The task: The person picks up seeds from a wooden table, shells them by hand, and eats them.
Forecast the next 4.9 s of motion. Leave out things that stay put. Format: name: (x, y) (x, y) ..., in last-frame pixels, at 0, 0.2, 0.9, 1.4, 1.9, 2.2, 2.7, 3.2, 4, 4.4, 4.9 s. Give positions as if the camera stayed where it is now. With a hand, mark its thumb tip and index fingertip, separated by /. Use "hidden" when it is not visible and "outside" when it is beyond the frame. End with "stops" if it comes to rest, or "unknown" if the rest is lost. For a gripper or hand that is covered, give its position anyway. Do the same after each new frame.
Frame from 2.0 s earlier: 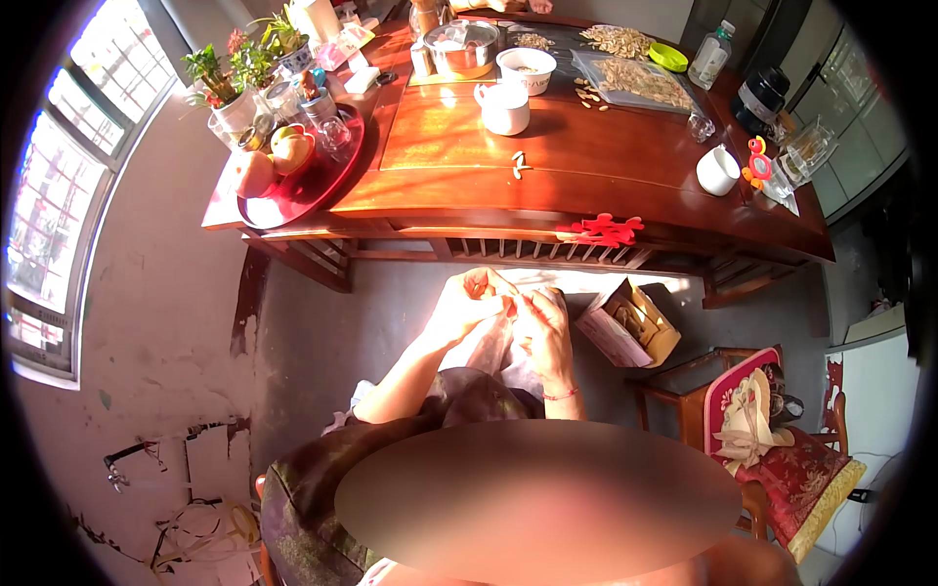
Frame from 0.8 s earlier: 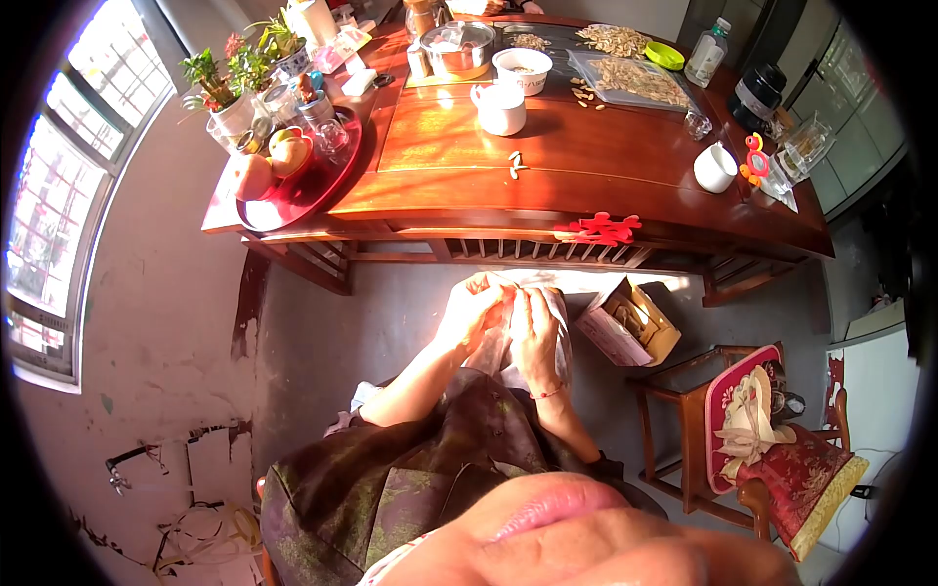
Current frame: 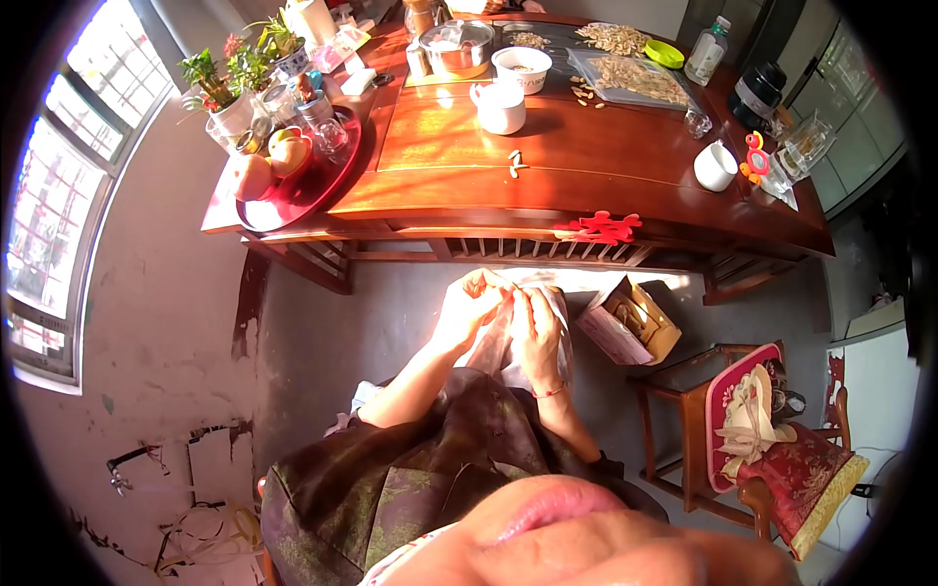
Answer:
left hand: (504, 287)/(504, 290) (503, 289)/(501, 293) (507, 295)/(503, 294) (514, 301)/(509, 292) (510, 297)/(508, 291) (506, 284)/(507, 289) (499, 275)/(502, 284) (520, 296)/(519, 300) (487, 273)/(486, 283) (482, 269)/(491, 274) (475, 271)/(487, 276)
right hand: (522, 296)/(517, 292) (522, 296)/(515, 292) (524, 295)/(511, 300) (530, 293)/(513, 300) (524, 294)/(517, 291) (527, 291)/(516, 289) (519, 297)/(507, 300) (536, 298)/(515, 295) (549, 300)/(546, 297) (542, 301)/(541, 301) (541, 302)/(538, 300)

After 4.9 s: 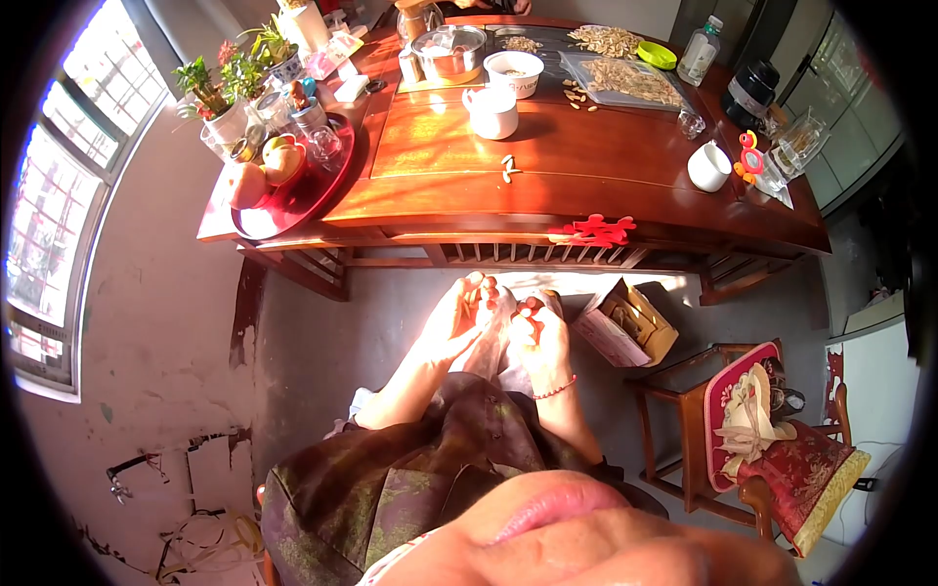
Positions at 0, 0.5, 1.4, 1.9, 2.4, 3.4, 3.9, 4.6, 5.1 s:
left hand: (469, 277)/(480, 282) (463, 271)/(475, 277) (456, 273)/(480, 269) (453, 271)/(479, 269) (452, 270)/(479, 268) (450, 271)/(476, 269) (451, 271)/(478, 269) (462, 271)/(494, 271) (476, 279)/(505, 281)
right hand: (536, 307)/(533, 305) (540, 302)/(532, 306) (528, 300)/(511, 295) (529, 300)/(514, 296) (515, 307)/(508, 298) (509, 310)/(503, 301) (506, 313)/(502, 305) (486, 320)/(488, 305) (506, 310)/(507, 299)

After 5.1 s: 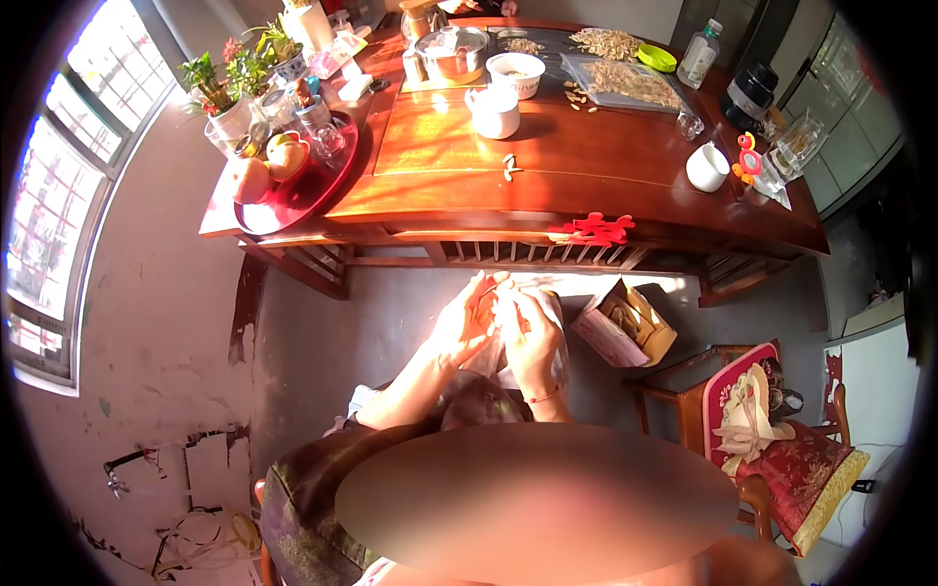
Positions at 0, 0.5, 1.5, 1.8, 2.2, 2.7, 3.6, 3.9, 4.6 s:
left hand: (477, 274)/(506, 277) (495, 292)/(501, 290) (478, 282)/(486, 283) (484, 288)/(488, 292) (492, 294)/(496, 294) (495, 300)/(502, 299) stops
right hand: (507, 304)/(508, 294) (519, 300)/(518, 299) (532, 301)/(517, 292) (516, 301)/(507, 298) stops

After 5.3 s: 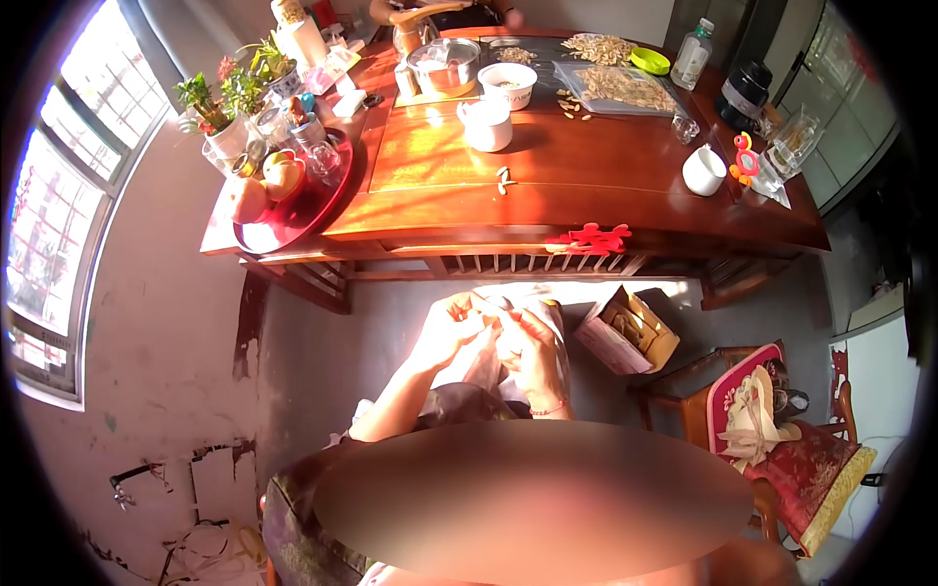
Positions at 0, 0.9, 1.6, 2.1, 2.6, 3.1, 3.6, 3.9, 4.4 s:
left hand: (489, 318)/(492, 316) (474, 322)/(478, 322) (446, 345)/(455, 347) (458, 361)/(463, 362) (502, 383)/(493, 389) (497, 356)/(501, 353) (458, 340)/(464, 337) (465, 344)/(470, 341) (469, 348)/(471, 344)
right hand: (511, 317)/(501, 320) (511, 330)/(498, 329) (677, 198)/(660, 166) (521, 328)/(513, 329) (501, 341)/(490, 327) (491, 348)/(477, 345) (496, 340)/(480, 348) (488, 347)/(479, 352) (489, 349)/(484, 357)

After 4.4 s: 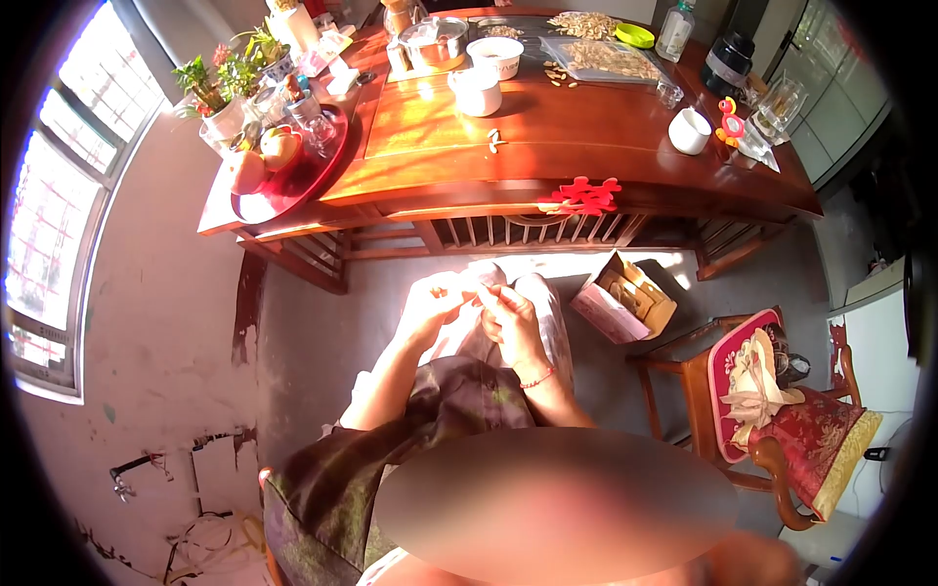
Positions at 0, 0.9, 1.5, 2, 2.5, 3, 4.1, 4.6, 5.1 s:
left hand: (466, 295)/(467, 293) (475, 289)/(472, 295) (470, 298)/(467, 298) (463, 286)/(460, 294) (473, 286)/(470, 291) (477, 292)/(473, 292) (462, 280)/(463, 289) (481, 296)/(484, 293) (456, 270)/(460, 275)

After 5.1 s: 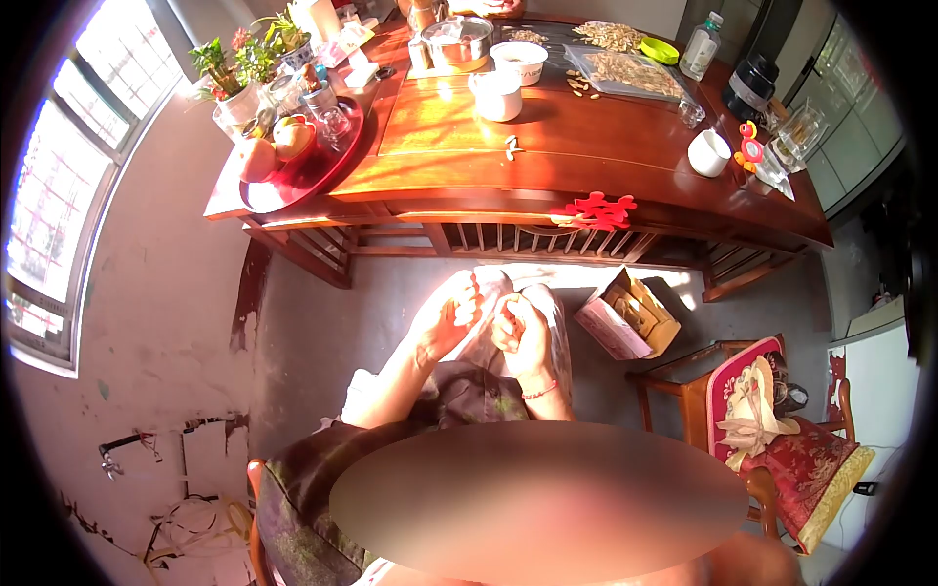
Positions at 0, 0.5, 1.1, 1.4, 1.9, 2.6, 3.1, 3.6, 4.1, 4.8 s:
left hand: (464, 279)/(467, 284) (447, 274)/(466, 274) (461, 278)/(483, 280) (463, 282)/(484, 282) (485, 298)/(504, 285) (474, 294)/(485, 284) (477, 300)/(487, 293) (479, 306)/(490, 303) stops
right hand: (513, 304)/(505, 312) (493, 311)/(492, 305) (481, 312)/(486, 299) (485, 312)/(487, 302) (497, 305)/(501, 301) (486, 311)/(489, 306) (498, 305)/(492, 304) (501, 306)/(495, 307) (501, 304)/(495, 312) (504, 304)/(496, 316)

